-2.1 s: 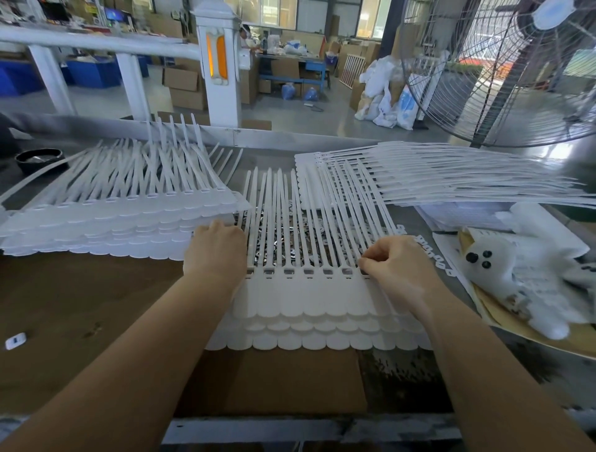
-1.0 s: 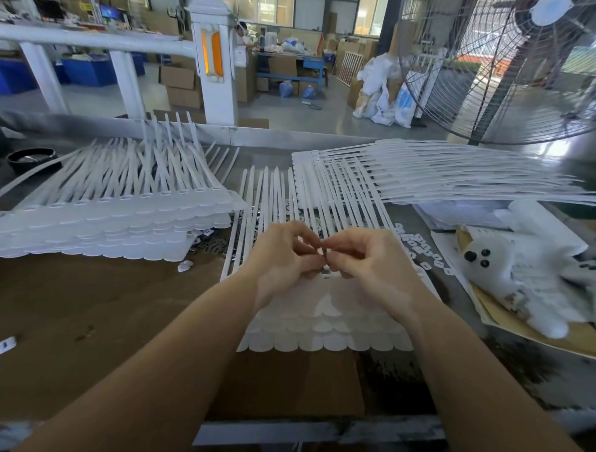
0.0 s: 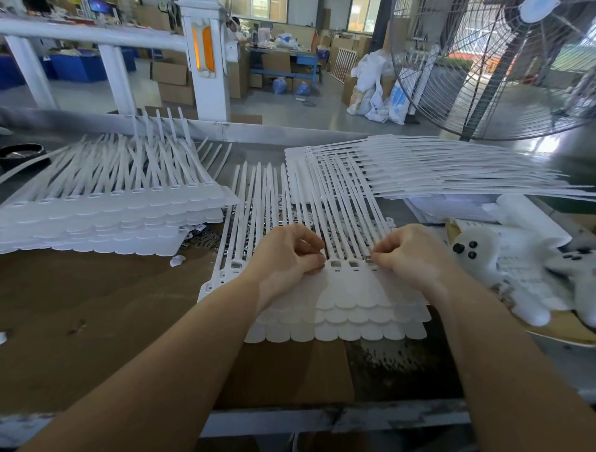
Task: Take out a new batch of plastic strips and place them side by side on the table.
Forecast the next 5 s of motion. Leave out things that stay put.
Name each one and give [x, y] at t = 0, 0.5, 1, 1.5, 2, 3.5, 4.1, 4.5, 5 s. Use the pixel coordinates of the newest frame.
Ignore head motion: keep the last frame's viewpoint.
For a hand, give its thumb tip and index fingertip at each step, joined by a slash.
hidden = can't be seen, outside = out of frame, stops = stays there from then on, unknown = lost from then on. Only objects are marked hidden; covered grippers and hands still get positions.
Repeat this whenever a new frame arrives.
small metal clip: hidden hidden [333, 245] [352, 246] [382, 256] [371, 261] hidden hidden hidden
small metal clip: hidden hidden hidden hidden hidden hidden [262, 232] [313, 243] [320, 252]
left hand: [324, 259]/[325, 248] [324, 258]/[324, 249] [323, 250]/[324, 234] [337, 248]/[343, 241] [343, 258]/[343, 251] [192, 242]/[211, 235] [266, 233]/[265, 229] [307, 246]/[311, 241] [316, 247]/[320, 242]
right hand: [372, 250]/[368, 253] [378, 256]/[371, 261] [336, 247]/[327, 240] [355, 245]/[347, 241] [380, 252]/[376, 251] [368, 248]/[364, 247] [344, 249]/[340, 250] [315, 249]/[308, 237] [321, 257]/[315, 244]

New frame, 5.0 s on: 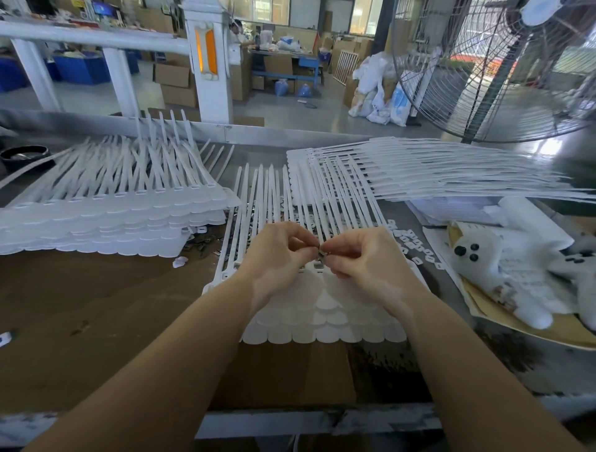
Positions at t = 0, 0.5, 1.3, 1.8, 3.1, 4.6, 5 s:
small metal clip: [321, 253] [323, 251] [341, 259] [408, 262] [406, 264] [405, 263] hidden
left hand: [318, 249]/[322, 244] [314, 243]/[329, 244] [306, 248]/[318, 247] [305, 248]/[317, 247] [305, 247]/[315, 247] [225, 220]/[232, 220] [218, 227]/[217, 231]
right hand: [322, 259]/[317, 246] [326, 257]/[318, 246] [339, 257]/[337, 256] [412, 259]/[407, 258] [408, 258]/[404, 259] stops

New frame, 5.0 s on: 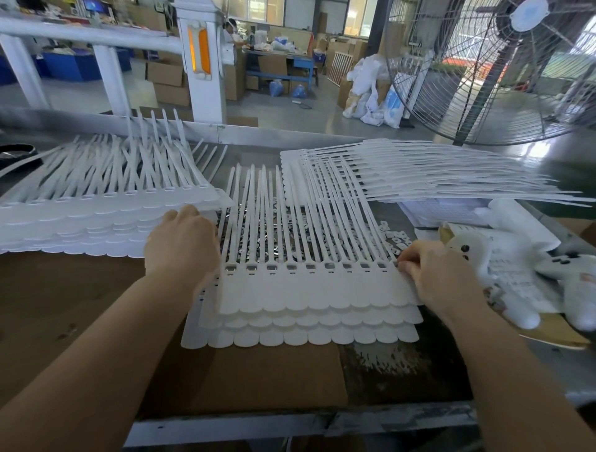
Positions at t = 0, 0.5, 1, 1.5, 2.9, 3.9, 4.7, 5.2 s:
handful of small white plastic caps: hidden hidden hidden hidden [395, 235] [297, 271] [299, 280] [299, 280]
left hand: [209, 228]/[209, 232] [279, 245]/[277, 237] [279, 245]/[278, 236] [279, 244]/[277, 238] [279, 241]/[273, 231] [281, 249]/[286, 249] [271, 250]/[274, 250] [253, 254]/[255, 235]
right hand: [399, 256]/[396, 258] [406, 264]/[404, 264] [414, 264]/[399, 262] [399, 251]/[385, 247] [394, 232]/[383, 229] [294, 264]/[282, 259] [305, 248]/[302, 248] [311, 250]/[310, 252]

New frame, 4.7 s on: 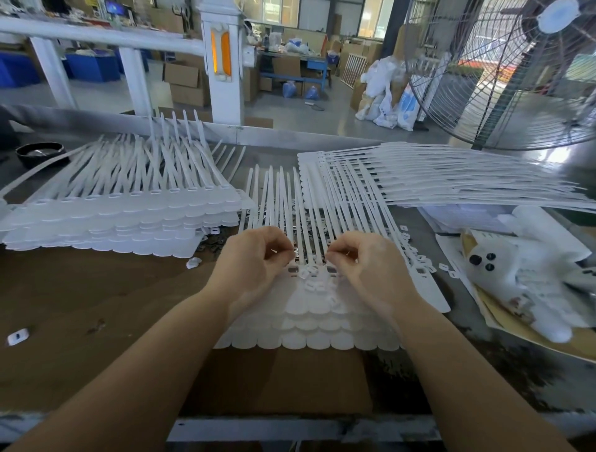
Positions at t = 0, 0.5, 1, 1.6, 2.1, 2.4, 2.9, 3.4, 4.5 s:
left hand: [293, 252]/[297, 252] [275, 255]/[278, 237] [256, 255]/[264, 251] [254, 258]/[262, 262] [258, 266]/[266, 259] [258, 266]/[266, 257] [260, 268]/[268, 251] [259, 252]/[267, 250] [281, 249]/[287, 248]

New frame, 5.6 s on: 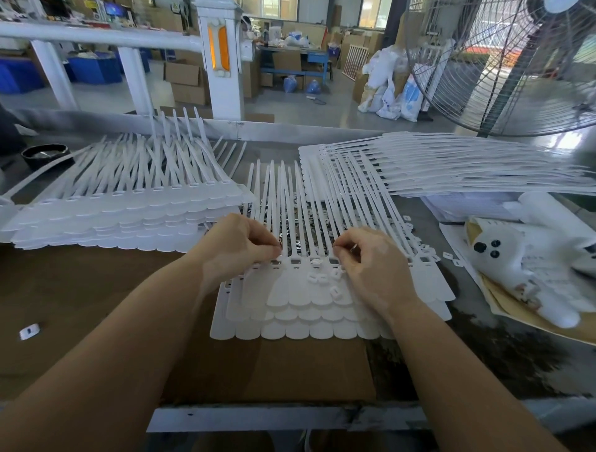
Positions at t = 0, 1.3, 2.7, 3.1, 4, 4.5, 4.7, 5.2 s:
left hand: [284, 249]/[286, 247] [292, 247]/[296, 246] [301, 254]/[303, 254] [301, 259]/[300, 254] [315, 251]/[316, 248] [321, 269]/[324, 264] [320, 273]/[322, 267] [319, 249]/[322, 248]

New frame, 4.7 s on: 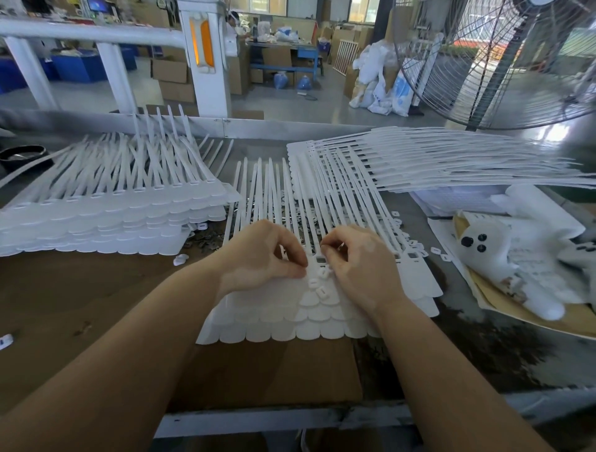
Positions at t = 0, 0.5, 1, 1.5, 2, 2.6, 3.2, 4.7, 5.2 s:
left hand: [306, 272]/[308, 266] [305, 248]/[309, 246] [309, 255]/[311, 252] [308, 259]/[307, 253] [336, 275]/[327, 270] [323, 249]/[326, 246] [326, 251]/[328, 249] [327, 257]/[324, 253] [336, 251]/[349, 253]
right hand: [323, 243]/[321, 245] [323, 242]/[320, 245] [323, 243]/[321, 246] [330, 239]/[324, 241] [330, 240]/[324, 242] [335, 236]/[330, 238] [338, 233]/[332, 234] [344, 227]/[340, 227] [348, 226]/[342, 227]

